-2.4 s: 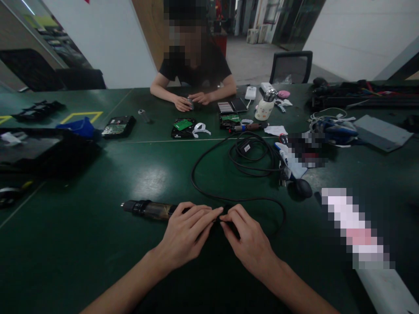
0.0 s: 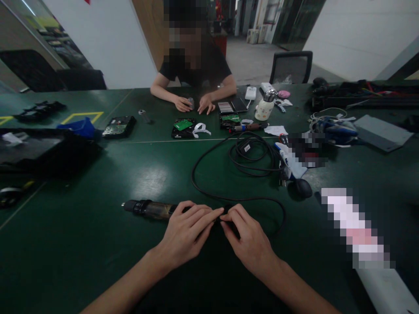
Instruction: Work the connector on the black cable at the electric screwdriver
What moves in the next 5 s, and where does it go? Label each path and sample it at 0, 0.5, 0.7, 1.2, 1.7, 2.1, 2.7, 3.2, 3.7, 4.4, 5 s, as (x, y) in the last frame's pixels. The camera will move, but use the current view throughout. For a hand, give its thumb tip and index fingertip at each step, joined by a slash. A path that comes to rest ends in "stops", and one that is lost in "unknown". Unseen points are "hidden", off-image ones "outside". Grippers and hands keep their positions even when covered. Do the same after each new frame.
electric screwdriver: (167, 212) (168, 212) (168, 211) (167, 211) (168, 211) (130, 210) (46, 217) (123, 216) (150, 210) (169, 215) (171, 216)
black cable with connector: (237, 200) (237, 200) (238, 200) (237, 199) (237, 200) (221, 195) (161, 159) (213, 186) (230, 185) (236, 200) (238, 197)
left hand: (212, 222)/(224, 208) (212, 221)/(223, 204) (211, 221)/(223, 204) (211, 221)/(222, 206) (212, 220)/(223, 208) (172, 210)/(180, 202) (108, 205)/(109, 192) (182, 215)/(187, 202) (190, 218)/(196, 204) (218, 220)/(221, 214) (216, 223)/(221, 215)
right hand: (226, 222)/(222, 223) (226, 222)/(222, 223) (226, 222)/(223, 224) (226, 222)/(222, 223) (224, 222)/(218, 222) (232, 224)/(223, 219) (232, 221)/(224, 218) (216, 240)/(210, 230) (228, 223)/(221, 218) (230, 222)/(226, 216) (233, 224)/(228, 221)

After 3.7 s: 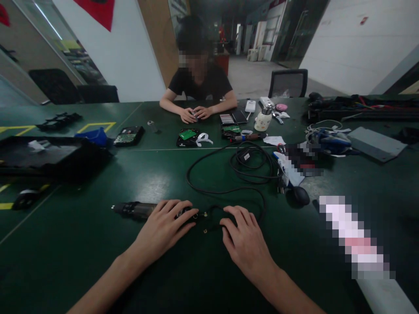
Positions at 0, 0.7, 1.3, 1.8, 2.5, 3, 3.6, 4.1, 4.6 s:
electric screwdriver: (155, 212) (172, 218) stops
black cable with connector: (229, 191) (235, 204) (237, 202) stops
left hand: (191, 221)/(197, 208) (217, 224)/(220, 218) (215, 227)/(220, 219) (216, 226)/(220, 218) (218, 225)/(220, 220) (217, 226)/(219, 220) (218, 228)/(223, 220) (218, 227)/(222, 220) (218, 225)/(219, 221)

